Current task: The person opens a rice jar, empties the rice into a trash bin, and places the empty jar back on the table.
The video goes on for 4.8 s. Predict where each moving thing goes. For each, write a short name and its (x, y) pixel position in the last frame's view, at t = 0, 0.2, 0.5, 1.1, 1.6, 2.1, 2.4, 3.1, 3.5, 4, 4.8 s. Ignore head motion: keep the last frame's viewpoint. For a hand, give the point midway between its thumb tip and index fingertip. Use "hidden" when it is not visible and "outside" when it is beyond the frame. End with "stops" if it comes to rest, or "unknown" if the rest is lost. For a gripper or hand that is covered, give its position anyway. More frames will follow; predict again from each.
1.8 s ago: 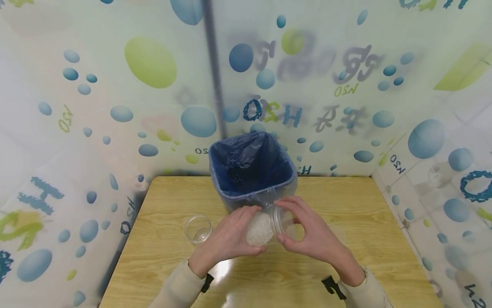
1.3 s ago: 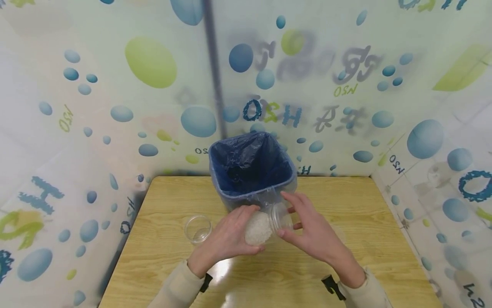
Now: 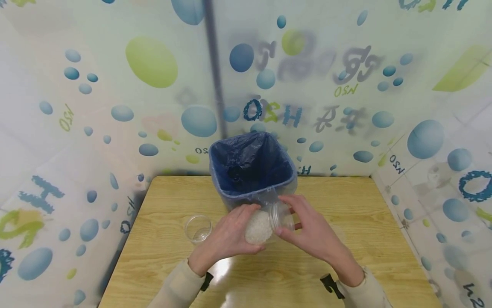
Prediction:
clear plastic jar: (261, 225) (261, 226) (261, 226) (261, 225) (259, 226) (259, 225) (259, 224) (253, 222) (251, 222) (245, 221) (226, 210)
clear plastic jar lid: (279, 217) (279, 218) (280, 220) (281, 218) (281, 219) (289, 217) (305, 209) (306, 220) (302, 231) (303, 240) (304, 240)
left hand: (258, 227) (258, 228) (258, 228) (258, 227) (257, 228) (253, 227) (251, 226) (245, 226) (243, 226) (238, 225) (221, 214)
right hand: (273, 212) (272, 215) (272, 219) (272, 213) (273, 218) (284, 215) (299, 204) (298, 217) (293, 230) (292, 240) (298, 210)

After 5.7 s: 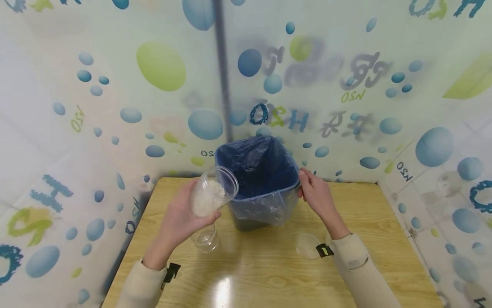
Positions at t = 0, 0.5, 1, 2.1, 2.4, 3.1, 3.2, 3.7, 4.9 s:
clear plastic jar: (213, 192) (217, 179) (221, 171) (227, 167) (225, 164) (223, 165) (223, 165) (224, 165) (229, 167)
left hand: (206, 197) (208, 184) (211, 175) (216, 168) (214, 165) stops
right hand: (296, 170) (292, 180) stops

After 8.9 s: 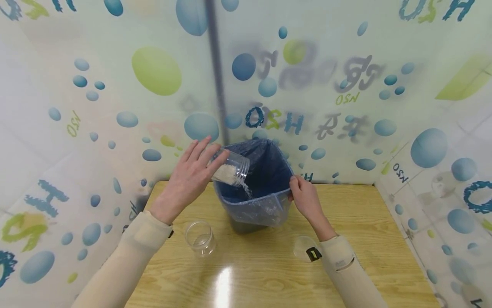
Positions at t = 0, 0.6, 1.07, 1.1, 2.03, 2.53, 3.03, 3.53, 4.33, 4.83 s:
clear plastic jar: (229, 167) (231, 169) (233, 169) (233, 169) (239, 165) (241, 162) (243, 158) (244, 161) (231, 156) (217, 166)
left hand: (213, 160) (216, 160) (217, 161) (218, 162) (226, 161) unknown

